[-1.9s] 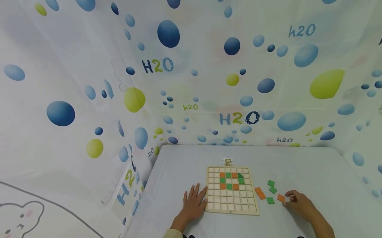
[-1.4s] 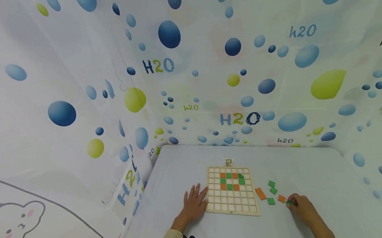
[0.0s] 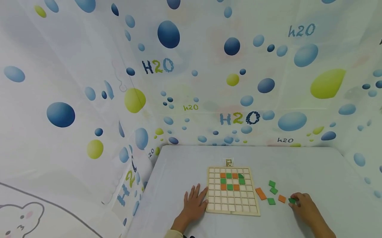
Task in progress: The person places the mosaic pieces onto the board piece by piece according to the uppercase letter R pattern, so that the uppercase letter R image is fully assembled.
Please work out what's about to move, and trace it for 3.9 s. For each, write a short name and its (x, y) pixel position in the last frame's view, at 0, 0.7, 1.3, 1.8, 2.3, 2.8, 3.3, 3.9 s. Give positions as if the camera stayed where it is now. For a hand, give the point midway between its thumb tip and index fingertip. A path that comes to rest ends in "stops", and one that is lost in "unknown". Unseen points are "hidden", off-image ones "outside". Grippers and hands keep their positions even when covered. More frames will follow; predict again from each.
dark green quarter-circle tile: (292, 200) (290, 193) (268, 185) (248, 187) (244, 188) stops
right hand: (286, 202) (283, 194) (260, 186) (241, 188) (237, 191) stops

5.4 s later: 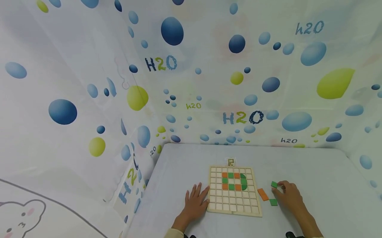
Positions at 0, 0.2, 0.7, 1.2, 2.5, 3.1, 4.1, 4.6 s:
green square tile: (274, 184) (274, 184) (276, 185) (273, 184) (247, 181) (227, 191) stops
right hand: (271, 187) (274, 189) (270, 183) (267, 182) (242, 181) (221, 193) (221, 195) (237, 191)

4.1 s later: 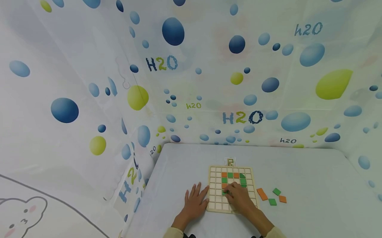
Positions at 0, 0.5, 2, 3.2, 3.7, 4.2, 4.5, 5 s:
orange square tile: (264, 196) hidden (265, 184) (241, 189) (232, 194) stops
right hand: (220, 194) (237, 190) (262, 185) (235, 188) (226, 194) stops

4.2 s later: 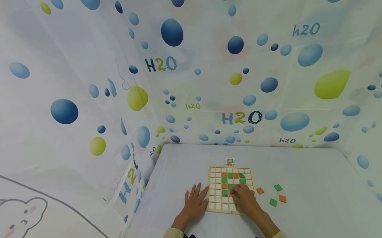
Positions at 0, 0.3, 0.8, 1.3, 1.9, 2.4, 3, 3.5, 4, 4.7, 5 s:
orange square tile: (260, 190) (260, 190) (260, 190) (262, 190) (263, 189) (264, 190) (262, 189) (238, 193) (225, 198) stops
right hand: (226, 195) (226, 196) (226, 195) (244, 188) (257, 188) (260, 190) (257, 189) (234, 193) (220, 199) stops

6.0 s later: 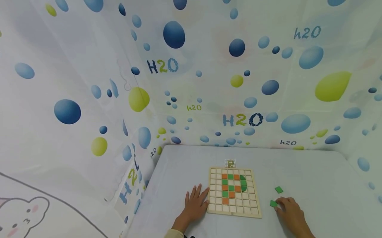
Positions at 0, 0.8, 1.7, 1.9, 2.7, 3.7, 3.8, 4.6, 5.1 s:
green square tile: (273, 204) (259, 198) (241, 202) stops
green square tile: (279, 190) (279, 190) (279, 190) (279, 190) (279, 190) (278, 189) (278, 188) (278, 189) (269, 192)
right hand: (271, 206) (253, 200) (235, 205) (234, 205) (236, 204) (272, 187) (272, 187) (274, 190) (265, 192)

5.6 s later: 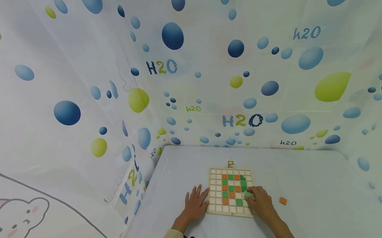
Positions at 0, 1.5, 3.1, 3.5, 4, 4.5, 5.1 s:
green square tile: (248, 194) (226, 209) stops
orange square tile: (283, 201) (283, 201) (283, 201) (280, 200) (278, 201) (269, 200) (262, 205)
right hand: (242, 195) (220, 211) (280, 196) (275, 199) (271, 200) (263, 200) (255, 204)

